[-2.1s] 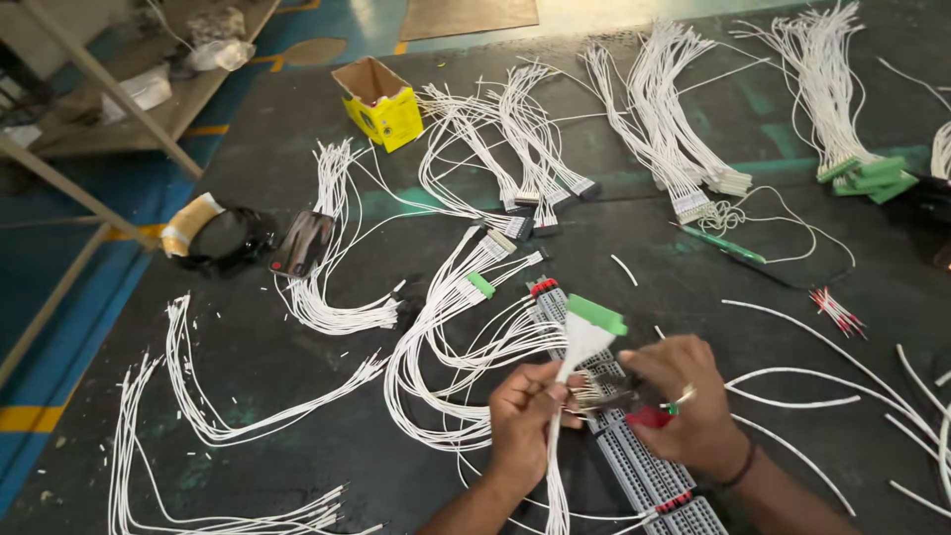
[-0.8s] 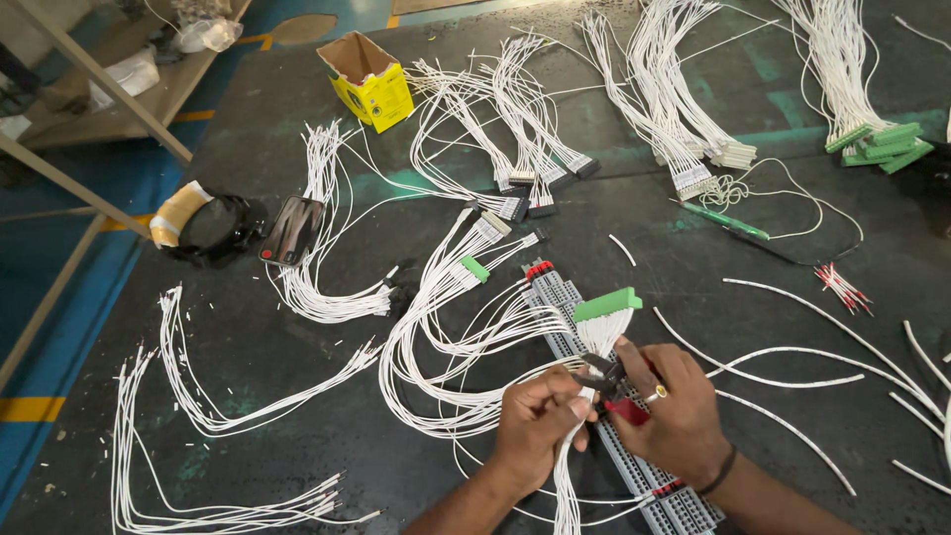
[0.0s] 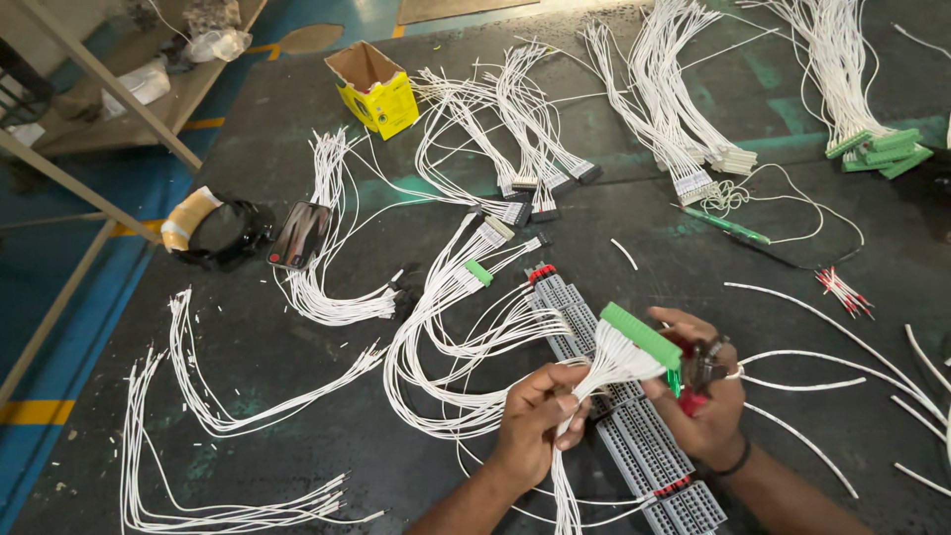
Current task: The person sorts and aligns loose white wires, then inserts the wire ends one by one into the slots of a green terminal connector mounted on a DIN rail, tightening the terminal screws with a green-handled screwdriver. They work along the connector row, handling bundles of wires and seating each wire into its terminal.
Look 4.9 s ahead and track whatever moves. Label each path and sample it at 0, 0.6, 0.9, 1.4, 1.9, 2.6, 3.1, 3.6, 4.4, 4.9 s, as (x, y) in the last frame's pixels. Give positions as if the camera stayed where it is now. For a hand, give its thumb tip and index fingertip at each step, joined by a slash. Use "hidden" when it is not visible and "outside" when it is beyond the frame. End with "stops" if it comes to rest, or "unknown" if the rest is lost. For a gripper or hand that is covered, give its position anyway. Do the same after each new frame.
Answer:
white wire harness with long green connector: (600, 377) (619, 389) (628, 385) (584, 370) (584, 372) (574, 372) (567, 369) (573, 384) (576, 400) (530, 385)
red-handled wire cutter: (698, 374) (738, 375) (748, 372) (667, 417) (633, 417) (668, 402) (713, 316) (739, 332) stops
left hand: (571, 399)/(583, 372) (470, 389)/(511, 428) (626, 438)/(598, 407) (590, 391)/(602, 398) (585, 387)/(585, 398) (564, 369)/(581, 375) (566, 377)/(573, 376) (600, 400)/(589, 394) (564, 373)/(576, 373) (420, 337)/(467, 329)
right hand: (646, 383)/(684, 329) (692, 390)/(716, 326) (695, 376)/(729, 322) (644, 401)/(665, 350) (626, 422)/(614, 368) (647, 380)/(664, 346) (690, 322)/(713, 283) (599, 414)/(594, 394) (647, 416)/(633, 407) (616, 455)/(578, 408)

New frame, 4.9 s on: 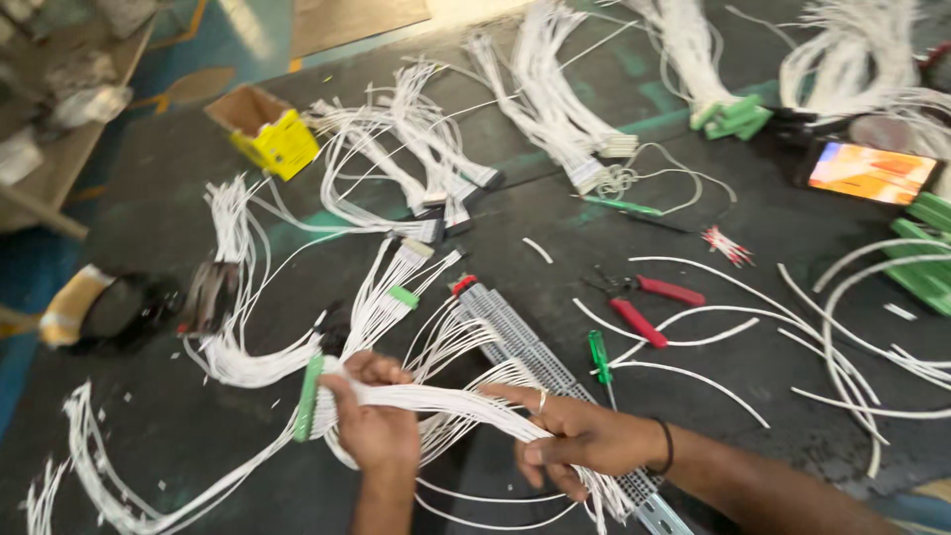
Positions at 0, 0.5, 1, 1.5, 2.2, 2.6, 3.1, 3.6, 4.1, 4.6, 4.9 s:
white wire harness with long green connector: (446, 401) (505, 363) (523, 390) (498, 459) (535, 415) (533, 411) (530, 423) stops
left hand: (321, 379)/(373, 358) (381, 361)/(412, 362) (401, 367)/(434, 369) (435, 371)/(465, 390) (542, 400)/(548, 395) (499, 384)/(493, 359) (493, 405)/(483, 373) (510, 413)/(483, 377) (503, 415)/(479, 382) (509, 415)/(483, 387) (513, 418)/(486, 379)
right hand: (538, 452)/(497, 413) (776, 409)/(578, 306) (612, 335)/(605, 343) (566, 439)/(606, 462) (543, 371)/(522, 366) (544, 365)/(521, 358) (539, 379)/(516, 375) (536, 384)/(513, 376) (529, 385)/(508, 382) stops

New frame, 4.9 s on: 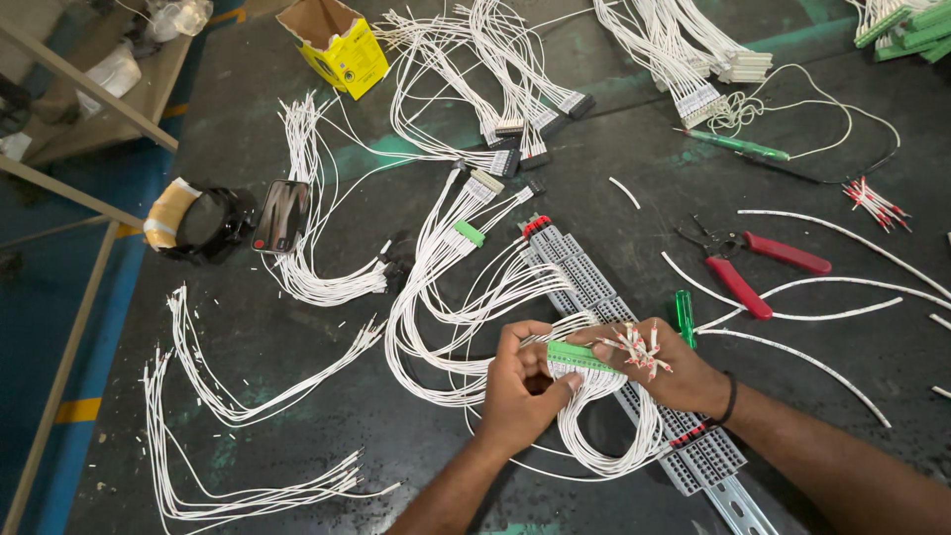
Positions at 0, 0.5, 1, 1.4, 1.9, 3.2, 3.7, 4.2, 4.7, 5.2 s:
left hand: (576, 379)/(550, 333) (583, 386)/(553, 331) (587, 381)/(550, 330) (574, 381)/(550, 332) (582, 383)/(553, 342) (578, 388)/(552, 337) (588, 391)/(561, 339) (592, 388)/(561, 340) (581, 390)/(563, 341) (604, 387)/(572, 333)

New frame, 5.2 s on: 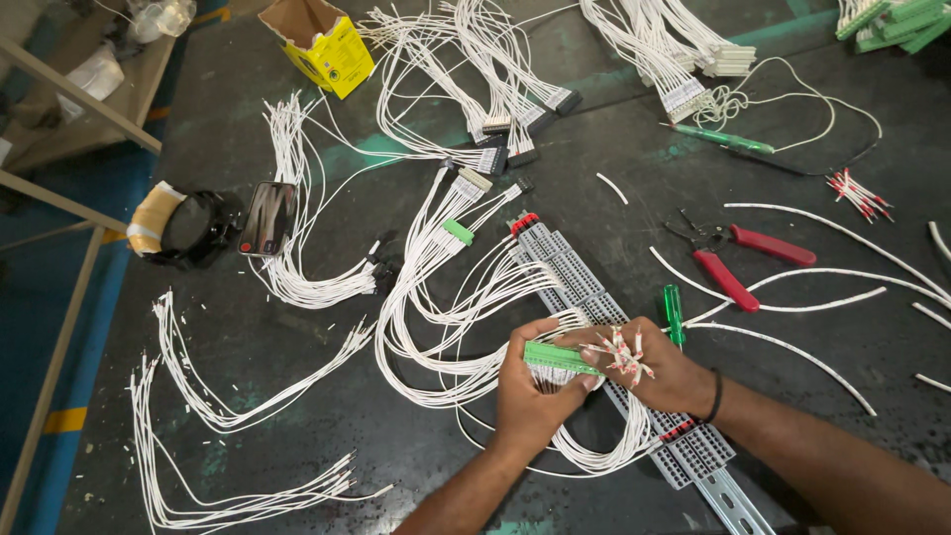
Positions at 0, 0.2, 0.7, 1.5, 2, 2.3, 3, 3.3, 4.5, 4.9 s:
right hand: (585, 357)/(567, 354) (592, 357)/(589, 347) (584, 357)/(561, 347) (586, 360)/(560, 345) (586, 361)/(565, 350) (588, 360)/(564, 349) (589, 360)/(576, 362) (589, 361)/(568, 353) (588, 360)/(564, 348) (587, 360)/(564, 346)

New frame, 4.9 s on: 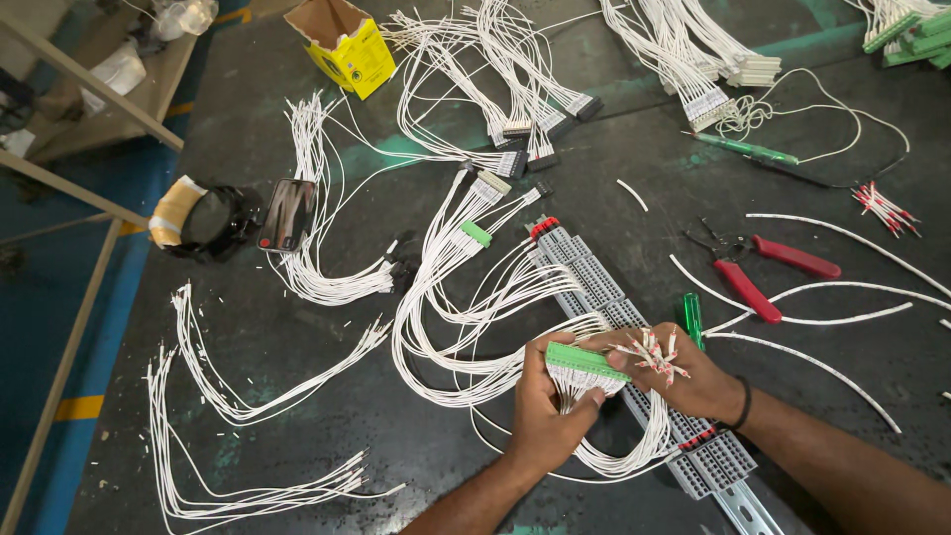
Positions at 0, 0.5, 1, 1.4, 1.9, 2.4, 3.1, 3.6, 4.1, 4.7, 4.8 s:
white wire harness with long green connector: (585, 383) (586, 386) (586, 386) (586, 387) (587, 388) (589, 389) (593, 389) (594, 470) (677, 419) (598, 461) (583, 442)
left hand: (600, 394)/(572, 340) (608, 401)/(576, 342) (594, 392)/(578, 344) (561, 382)/(575, 344) (621, 396)/(581, 343) (620, 395)/(583, 344) (602, 390)/(568, 341) (502, 397)/(479, 395) (683, 464)/(649, 396) (718, 418)/(713, 387) (695, 399)/(685, 366)
right hand: (607, 366)/(582, 351) (612, 363)/(585, 353) (609, 364)/(584, 349) (612, 365)/(585, 349) (607, 367)/(584, 355) (610, 373)/(587, 356) (616, 366)/(594, 355) (656, 365)/(596, 359) (773, 343)/(675, 353) (758, 401)/(660, 347) (739, 402)/(667, 346)

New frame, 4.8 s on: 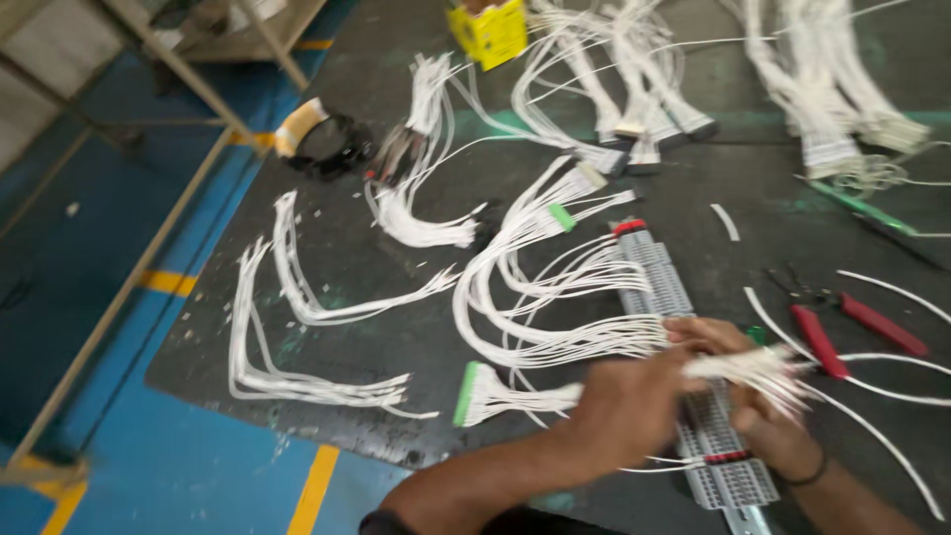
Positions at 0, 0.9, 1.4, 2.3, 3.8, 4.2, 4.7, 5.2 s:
white wire harness with long green connector: (576, 397) (517, 379) (506, 375) (527, 357) (528, 341) (530, 344) (524, 349) (520, 351)
short green-handled screwdriver: (726, 325) (726, 325) (726, 325) (726, 325) (692, 329) (669, 338) stops
left hand: (688, 390)/(689, 360) (634, 344)/(645, 347) (617, 342)/(619, 337) (636, 371)/(640, 341) (627, 386)/(619, 373) (627, 389)/(619, 374) (617, 409)/(620, 384) (620, 411)/(622, 390)
right hand: (726, 394)/(678, 339) (714, 334)/(667, 311) (649, 354)/(647, 338) (664, 365)/(667, 351) (680, 351)/(701, 298) (666, 359)/(674, 317) stops

